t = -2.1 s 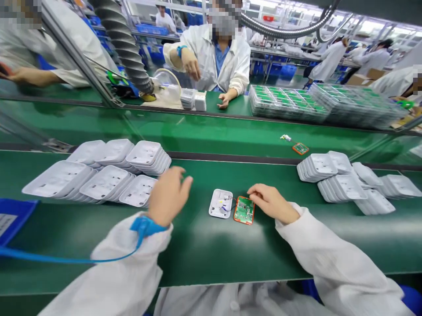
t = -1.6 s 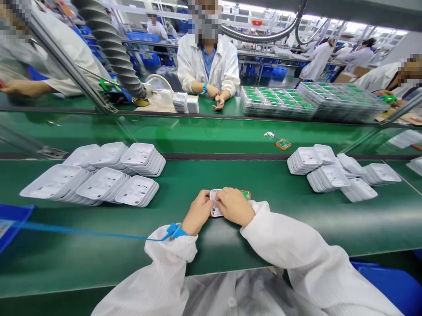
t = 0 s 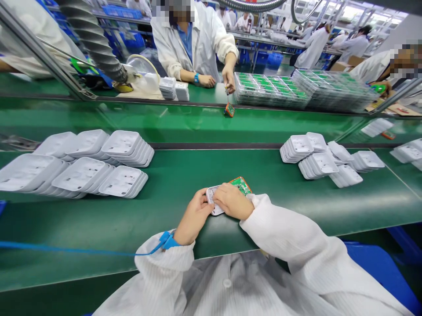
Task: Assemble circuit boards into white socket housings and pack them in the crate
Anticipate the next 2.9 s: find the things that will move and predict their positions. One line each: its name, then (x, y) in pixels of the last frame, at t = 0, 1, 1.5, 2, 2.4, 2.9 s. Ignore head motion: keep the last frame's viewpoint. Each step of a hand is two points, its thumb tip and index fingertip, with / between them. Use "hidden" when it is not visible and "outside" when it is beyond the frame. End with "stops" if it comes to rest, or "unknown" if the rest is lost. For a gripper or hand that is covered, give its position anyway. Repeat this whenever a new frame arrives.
white socket housing with wires: (215, 200) (216, 198) (218, 199) (216, 188) (237, 123) (237, 123)
green circuit board in orange frame: (241, 187) (241, 187) (240, 197) (239, 205) (239, 136) (239, 136)
left hand: (216, 205)/(213, 190) (213, 202)/(210, 187) (213, 204)/(213, 186) (209, 188)/(207, 176) (188, 161)/(187, 158) (177, 169)/(178, 165)
right hand: (214, 200)/(216, 204) (220, 203)/(221, 197) (220, 202)/(220, 187) (221, 189)/(220, 180) (205, 167)/(204, 168) (187, 213)/(190, 213)

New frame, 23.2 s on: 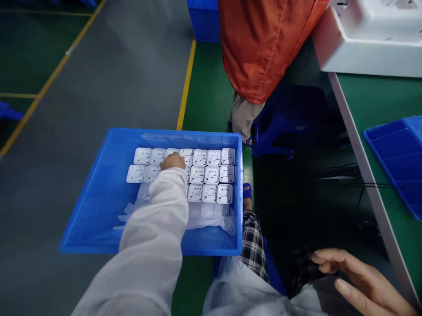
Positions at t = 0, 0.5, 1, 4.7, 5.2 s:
left hand: (175, 163)/(170, 160) (145, 200)/(140, 201) (151, 194)/(147, 194) unknown

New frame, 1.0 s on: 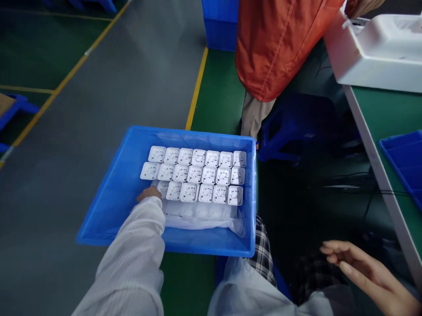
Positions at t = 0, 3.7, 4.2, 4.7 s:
right hand: (340, 265)/(325, 247) (342, 275)/(325, 255) (351, 288)/(329, 266) (359, 291)/(335, 266)

